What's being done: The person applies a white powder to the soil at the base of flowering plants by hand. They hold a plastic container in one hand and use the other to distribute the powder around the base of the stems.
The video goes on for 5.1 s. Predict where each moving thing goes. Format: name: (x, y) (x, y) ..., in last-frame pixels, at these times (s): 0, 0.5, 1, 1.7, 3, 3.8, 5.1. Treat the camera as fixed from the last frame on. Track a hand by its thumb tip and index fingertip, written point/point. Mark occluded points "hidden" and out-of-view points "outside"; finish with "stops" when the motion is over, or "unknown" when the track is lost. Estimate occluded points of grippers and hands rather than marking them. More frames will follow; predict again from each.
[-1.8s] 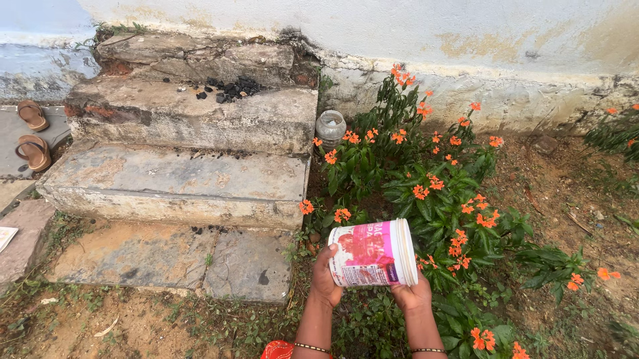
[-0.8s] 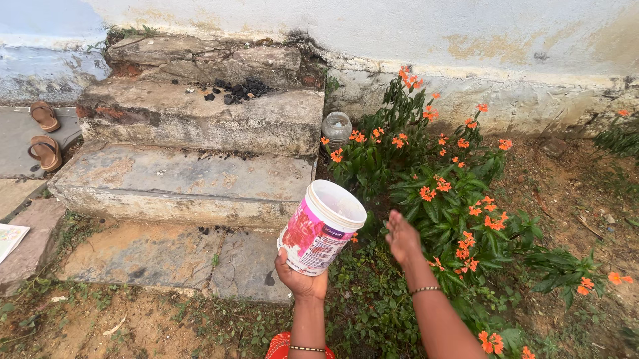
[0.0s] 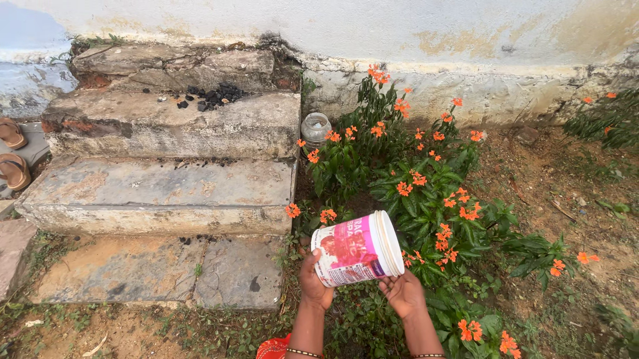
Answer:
white plastic tub with pink label: (356, 249) (375, 262) (377, 263) (358, 241) (376, 256) (386, 264) (346, 236)
left hand: (317, 252)/(327, 232) (344, 259)/(337, 230) (346, 259)/(337, 229) (313, 246)/(332, 233) (339, 252)/(350, 237) (357, 259)/(345, 232) (304, 246)/(321, 231)
right hand: (401, 267)/(390, 264) (407, 262)/(398, 249) (409, 262)/(401, 248) (406, 282)/(401, 275) (423, 277)/(412, 272) (418, 266)/(407, 251) (447, 118)/(435, 110)

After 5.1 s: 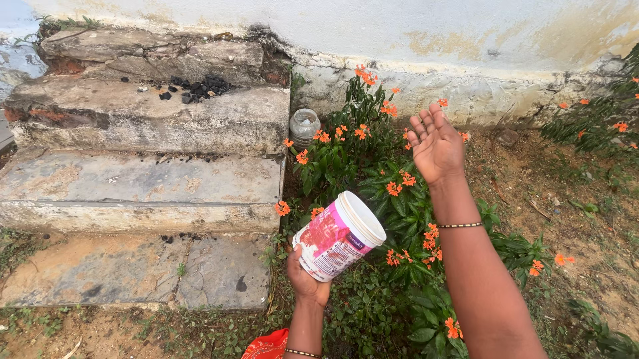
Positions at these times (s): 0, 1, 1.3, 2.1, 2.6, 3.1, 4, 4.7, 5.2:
white plastic tub with pink label: (338, 236) (365, 251) (372, 258) (382, 267) (380, 267) (372, 257) (383, 271) (396, 274) (395, 267)
left hand: (296, 246)/(312, 231) (326, 252)/(339, 241) (337, 255)/(346, 244) (358, 264)/(344, 238) (351, 261)/(351, 244) (338, 255)/(344, 245) (355, 265)/(347, 243) (370, 265)/(368, 246) (357, 260)/(371, 254)
right hand: (441, 118)/(428, 109) (423, 263)/(409, 260) (422, 259)/(410, 257) (408, 267)/(396, 257) (415, 270)/(406, 262) (454, 183)/(439, 181) (421, 272)/(410, 267) (429, 276)/(419, 265) (451, 307)/(450, 302)

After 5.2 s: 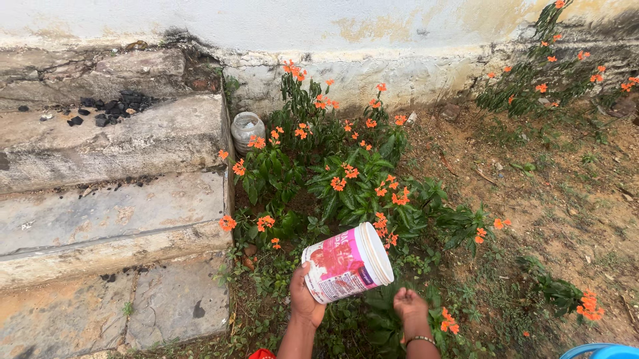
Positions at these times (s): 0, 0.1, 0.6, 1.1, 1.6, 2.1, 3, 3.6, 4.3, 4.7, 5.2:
white plastic tub with pink label: (346, 263) (344, 261) (334, 257) (337, 261) (348, 269) (349, 271) (324, 254) (340, 264) (355, 274) (354, 274) (350, 272)
left hand: (306, 264)/(323, 254) (304, 264)/(320, 254) (291, 263)/(306, 251) (301, 264)/(309, 250) (319, 270)/(307, 244) (320, 272)/(306, 243) (284, 260)/(299, 250) (301, 264)/(309, 250) (326, 272)/(314, 250) (323, 270)/(312, 248) (316, 268)/(308, 249)
right hand: (411, 287)/(410, 283) (418, 250)/(414, 243) (431, 177)/(425, 166) (394, 261)/(382, 256) (381, 264)/(367, 256) (378, 265)/(366, 256) (454, 96)/(447, 95) (398, 264)/(389, 261) (385, 273)/(372, 266) (382, 272)/(369, 265) (372, 277)/(365, 272)

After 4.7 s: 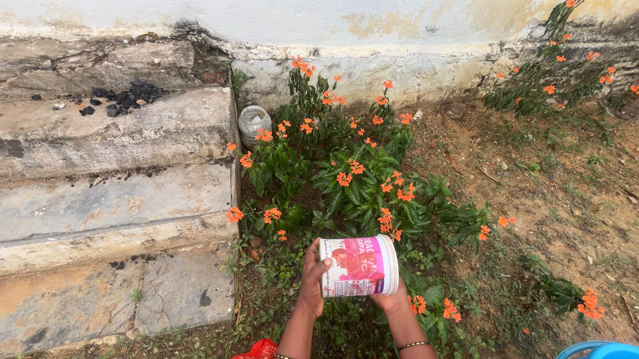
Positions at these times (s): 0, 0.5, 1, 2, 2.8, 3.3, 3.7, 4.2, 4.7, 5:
white plastic tub with pink label: (358, 265) (355, 263) (349, 259) (332, 248) (335, 258) (350, 264) (356, 266) (358, 266) (338, 256) (338, 253)
left hand: (329, 261)/(318, 240) (322, 258)/(313, 240) (312, 255)/(315, 241) (287, 254)/(305, 241) (294, 260)/(307, 245) (317, 266)/(315, 242) (328, 268)/(317, 243) (331, 270)/(316, 242) (291, 261)/(308, 245) (290, 259)/(309, 242)
right hand: (386, 265)/(373, 257) (376, 269)/(369, 264) (380, 259)/(370, 251) (415, 164)/(405, 165) (388, 254)/(378, 253) (383, 255)/(373, 251) (384, 256)/(371, 251) (382, 255)/(370, 253) (439, 210)/(425, 198) (449, 216)/(435, 205)

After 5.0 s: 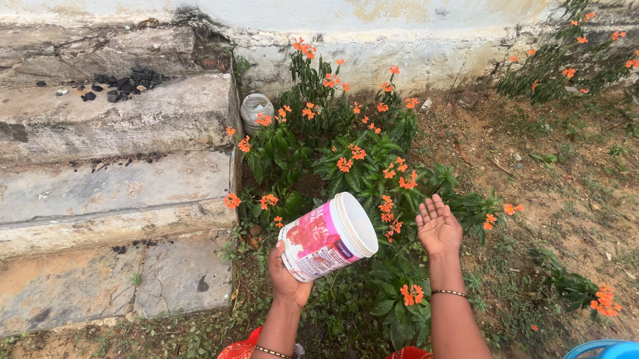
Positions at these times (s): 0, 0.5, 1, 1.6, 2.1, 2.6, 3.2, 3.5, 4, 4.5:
white plastic tub with pink label: (327, 237) (330, 239) (334, 241) (341, 243) (339, 242) (267, 222) (239, 227) (264, 226) (317, 238) (343, 242)
left hand: (278, 242)/(299, 226) (282, 241)/(302, 228) (295, 243)/(302, 227) (309, 245)/(297, 222) (307, 244)/(292, 223) (224, 244)/(238, 222) (192, 258)/(206, 229) (210, 247)/(230, 223) (271, 241)/(289, 227) (306, 242)/(312, 225)
right hand: (447, 205)/(433, 194) (412, 212)/(400, 204) (372, 221)/(361, 218) (369, 224)/(357, 221) (368, 223)/(355, 220) (358, 232)/(346, 234) (356, 236)/(352, 230) (365, 243)/(360, 237) (379, 242)/(366, 241) (392, 241)/(381, 241)

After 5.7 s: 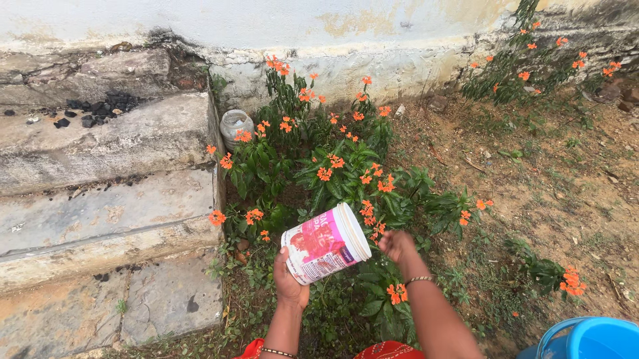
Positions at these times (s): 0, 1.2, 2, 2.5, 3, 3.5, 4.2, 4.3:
white plastic tub with pink label: (326, 243) (326, 248) (336, 255) (332, 254) (306, 242) (302, 242) (315, 249) (318, 250)
left hand: (283, 247)/(298, 235) (286, 251)/(293, 234) (307, 256)/(295, 231) (299, 255)/(289, 230) (258, 250)/(277, 234) (253, 252)/(272, 235) (271, 254)/(288, 242) (274, 253)/(290, 242)
right hand: (393, 232)/(386, 232) (365, 254)/(355, 256) (364, 244)/(351, 241) (363, 246)/(351, 244) (385, 201)/(375, 199) (403, 214)/(395, 210) (367, 242)/(363, 240) (366, 243)/(360, 241)

